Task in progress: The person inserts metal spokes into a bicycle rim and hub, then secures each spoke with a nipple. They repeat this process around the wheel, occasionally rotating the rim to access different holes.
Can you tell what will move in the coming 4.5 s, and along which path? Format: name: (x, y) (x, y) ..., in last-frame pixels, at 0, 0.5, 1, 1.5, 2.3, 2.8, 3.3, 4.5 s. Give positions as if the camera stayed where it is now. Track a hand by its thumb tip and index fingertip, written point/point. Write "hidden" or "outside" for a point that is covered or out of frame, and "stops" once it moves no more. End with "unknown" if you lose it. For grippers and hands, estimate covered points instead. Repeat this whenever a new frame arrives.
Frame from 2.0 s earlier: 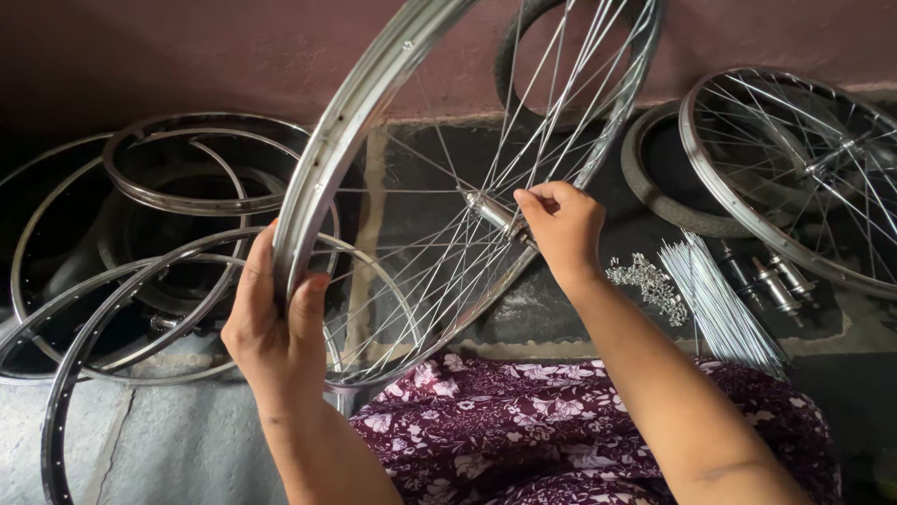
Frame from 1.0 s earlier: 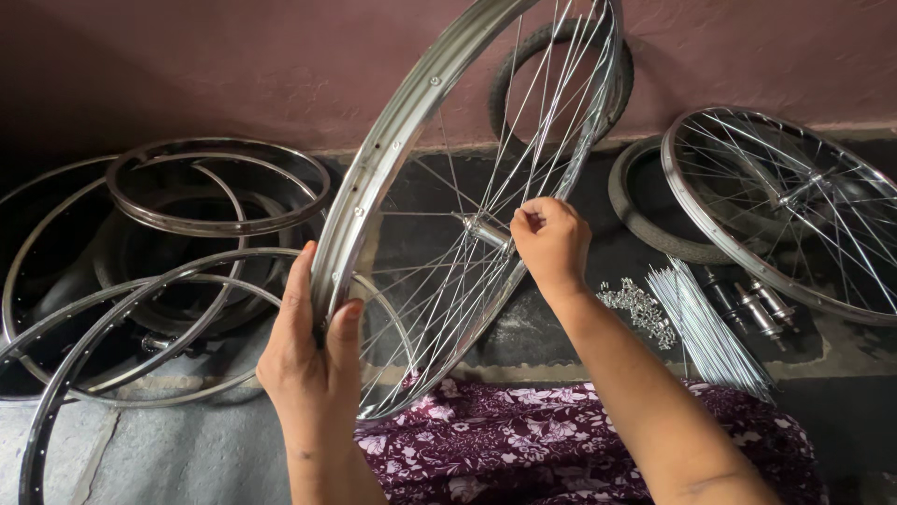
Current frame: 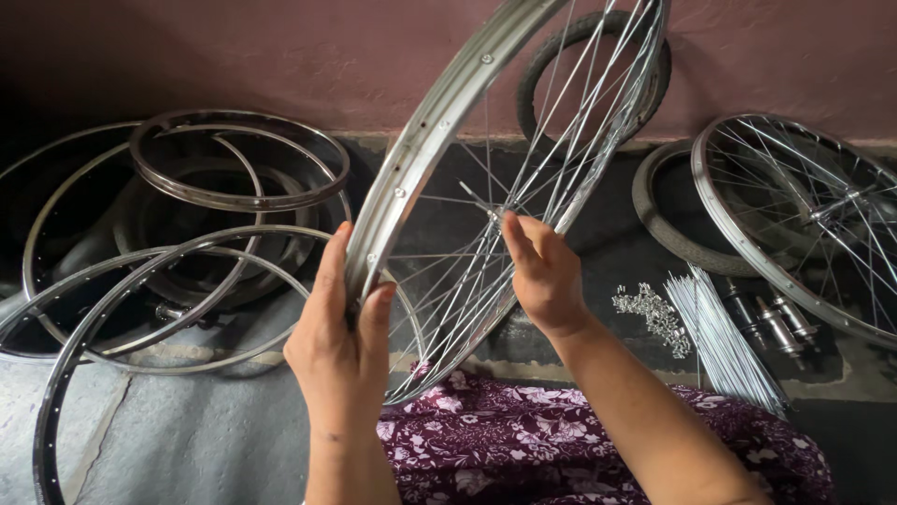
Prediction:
silver spoked bicycle wheel: (505, 205) (501, 204) (494, 203) (515, 209) (532, 211) (582, 170) (531, 236) (695, 302)
thin metal spoke: (484, 203) (473, 173) (465, 174) (492, 179) (519, 173) hidden hidden hidden
left hand: (389, 280)/(336, 229) (372, 276)/(324, 227) (355, 266)/(308, 221) (385, 289)/(338, 230) (398, 296)/(350, 238) (516, 317)/(489, 287) (562, 361)/(460, 252) (684, 474)/(688, 395)
right hand: (527, 238)/(504, 213) (519, 243)/(489, 208) (512, 240)/(481, 205) (516, 223)/(517, 206) (568, 130)/(551, 129) (616, 85)/(610, 77) (545, 295)/(542, 288) (679, 345)/(671, 332)

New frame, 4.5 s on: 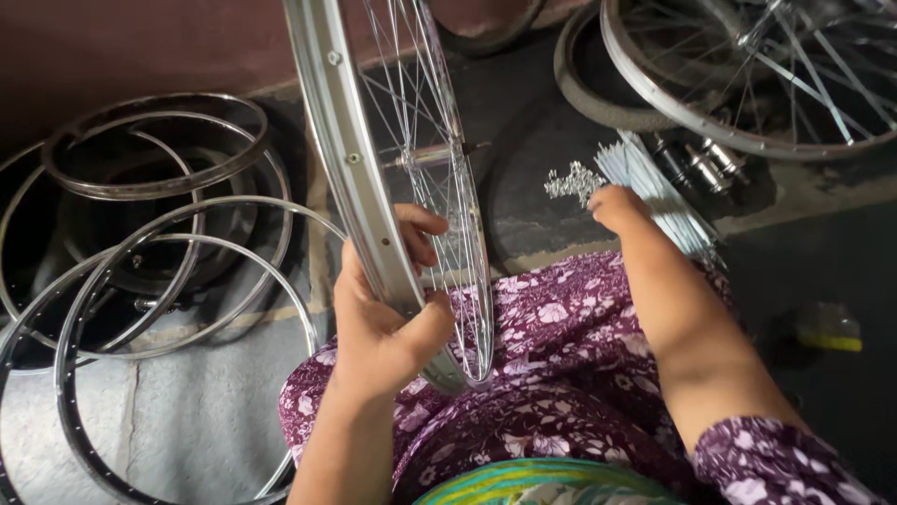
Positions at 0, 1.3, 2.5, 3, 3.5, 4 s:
silver spoked bicycle wheel: (409, 154) (451, 176) (428, 199) (428, 203) (434, 193) (433, 174)
left hand: (438, 305)/(420, 239) (518, 317)/(516, 255) (547, 322)/(525, 292) (505, 269)/(517, 255) (507, 262)/(520, 254) (502, 249)/(511, 241)
right hand: (596, 212)/(589, 202) (693, 289)/(687, 280) (527, 419)/(521, 408) (523, 433)/(520, 426) (543, 427)/(537, 418) (553, 270)/(556, 261)

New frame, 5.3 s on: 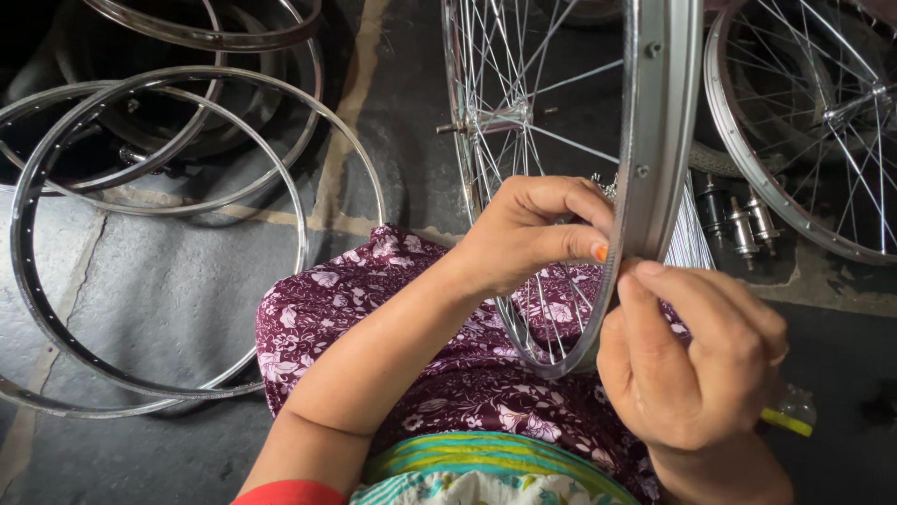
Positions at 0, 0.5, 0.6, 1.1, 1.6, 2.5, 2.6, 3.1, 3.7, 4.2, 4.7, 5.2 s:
silver spoked bicycle wheel: (561, 123) (566, 116) (569, 113) (572, 114) (577, 105) (586, 120) (586, 119) (587, 116) (579, 120) (579, 115) (527, 99) (528, 85)
left hand: (603, 247)/(610, 242) (607, 244)/(613, 241) (611, 242)/(616, 240) (610, 255)/(620, 252) (608, 261)/(615, 271) (613, 256)/(625, 255) (614, 257)/(624, 263) (617, 254)/(625, 266) (611, 261)/(648, 263) (582, 243)/(593, 249) (509, 281)/(483, 176) (418, 182)/(405, 94)
right hand: (629, 290)/(624, 274) (639, 285)/(631, 273) (640, 283)/(633, 271) (645, 288)/(645, 271) (560, 342)/(617, 350) (562, 357)/(641, 322) (562, 356)/(641, 321) (560, 354)/(632, 322) (547, 360)/(605, 332) (521, 363)/(577, 350) (476, 388)/(471, 347) (555, 125)/(620, 50)

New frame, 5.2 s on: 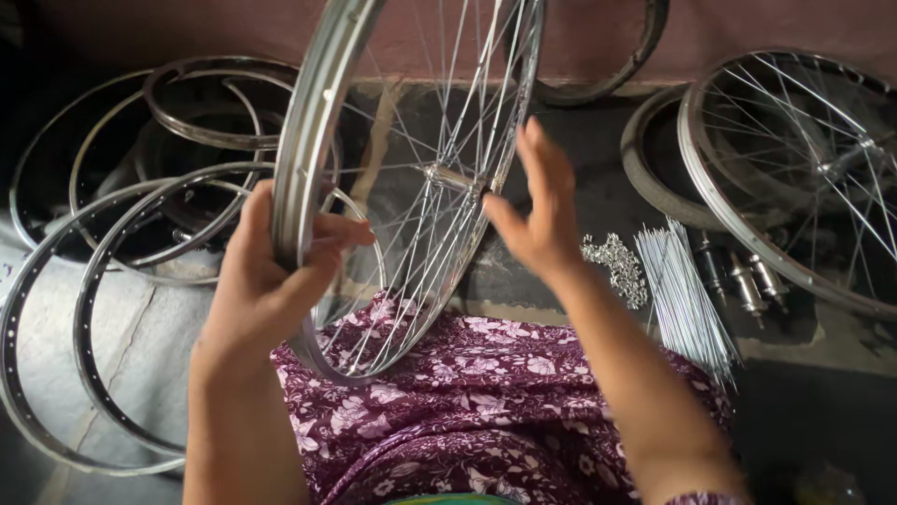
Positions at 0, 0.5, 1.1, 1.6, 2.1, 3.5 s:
silver spoked bicycle wheel: (421, 171) (402, 156) (368, 149) (385, 147) (378, 140) outside
left hand: (333, 250)/(316, 185) (304, 200)/(299, 136) (274, 210)/(278, 141) (286, 202)/(283, 148) (295, 207)/(279, 158) (808, 161)/(805, 63)
right hand: (490, 197)/(525, 136) (428, 219)/(413, 184) (527, 50)/(473, 9) (461, 238)/(475, 191) (450, 316)/(461, 302) outside

